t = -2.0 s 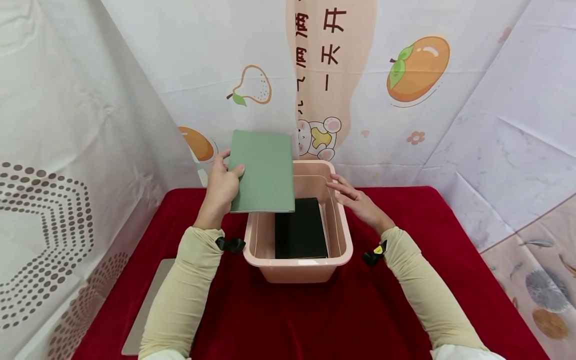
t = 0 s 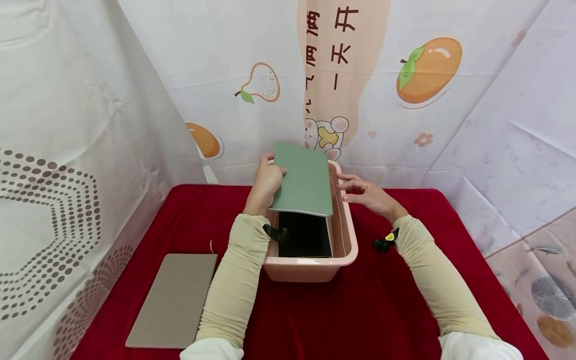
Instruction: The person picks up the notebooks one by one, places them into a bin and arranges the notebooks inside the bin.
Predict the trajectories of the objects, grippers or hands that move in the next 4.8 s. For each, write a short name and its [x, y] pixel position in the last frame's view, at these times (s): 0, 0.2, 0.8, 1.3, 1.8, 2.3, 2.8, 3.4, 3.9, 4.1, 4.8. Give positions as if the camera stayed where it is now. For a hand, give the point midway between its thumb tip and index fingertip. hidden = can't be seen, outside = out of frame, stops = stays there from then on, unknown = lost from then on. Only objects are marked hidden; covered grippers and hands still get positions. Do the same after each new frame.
green notebook: [302, 179] [304, 183] [308, 191] [307, 198] [305, 205] [306, 210] [307, 212] [307, 213] [305, 215] stops
left hand: [277, 159] [279, 163] [284, 172] [283, 176] [284, 183] [288, 189] [288, 191] [287, 192] [284, 194] [284, 196] [282, 200]

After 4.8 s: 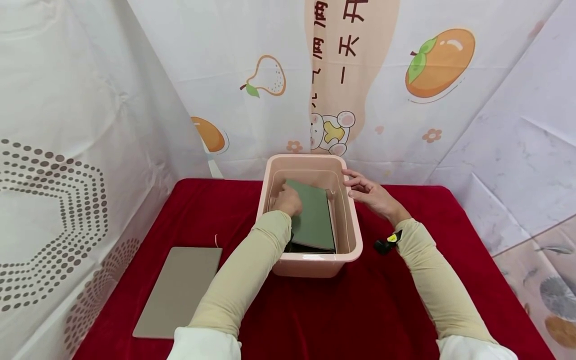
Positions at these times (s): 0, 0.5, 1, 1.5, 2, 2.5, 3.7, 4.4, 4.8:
left hand: [287, 195] [290, 194] [308, 184] [316, 173] [318, 155] [324, 152] unknown

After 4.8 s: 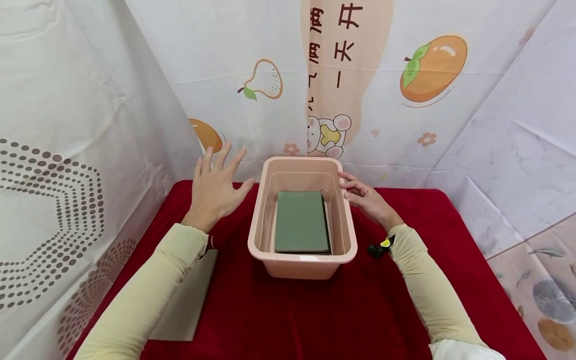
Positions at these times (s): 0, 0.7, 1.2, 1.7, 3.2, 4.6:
left hand: [246, 163] [226, 176] [211, 185] [202, 195] [190, 223] [172, 257]

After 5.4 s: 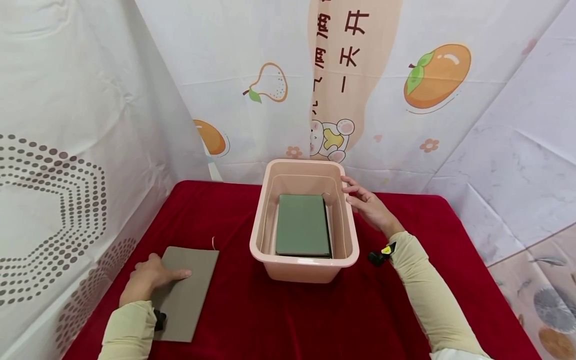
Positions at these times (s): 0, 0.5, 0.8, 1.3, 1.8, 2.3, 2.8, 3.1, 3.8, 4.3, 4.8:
gray-brown notebook: [176, 292] [177, 290] [179, 287] [180, 277] [179, 274] [178, 267] [177, 261] [176, 257] [179, 244] [178, 237] [182, 223]
left hand: [166, 269] [167, 264] [169, 262] [167, 245] [170, 242] [167, 235] [165, 229] [163, 224] [160, 212] [156, 205] [155, 191]

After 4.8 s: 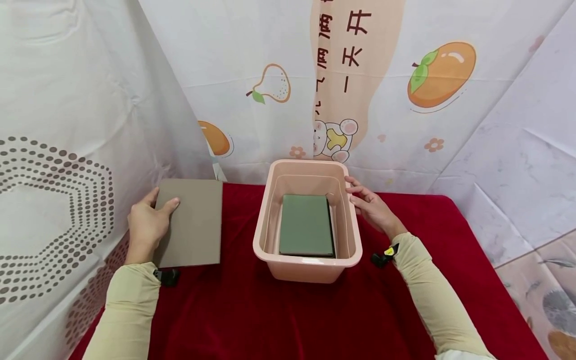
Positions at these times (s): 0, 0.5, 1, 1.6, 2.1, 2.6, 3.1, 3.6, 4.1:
gray-brown notebook: [186, 222] [194, 212] [200, 204] [212, 193] [224, 187] [236, 183] [254, 178] [264, 175] [272, 172]
left hand: [161, 191] [166, 182] [172, 173] [186, 162] [197, 155] [210, 152] [232, 145] [241, 144] [249, 142]

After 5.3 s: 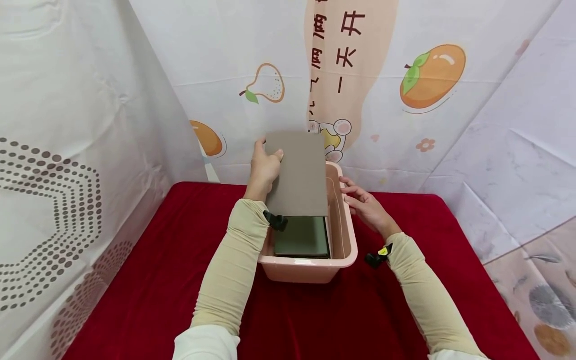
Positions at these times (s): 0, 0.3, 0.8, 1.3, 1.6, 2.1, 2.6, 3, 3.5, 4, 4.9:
gray-brown notebook: [295, 174] [300, 177] [306, 186] [308, 192] [308, 196] [303, 201] [299, 207] [301, 212] [302, 214] [304, 217] [302, 220]
left hand: [270, 141] [275, 144] [282, 153] [284, 159] [283, 162] [280, 168] [280, 175] [282, 181] [286, 189] stops

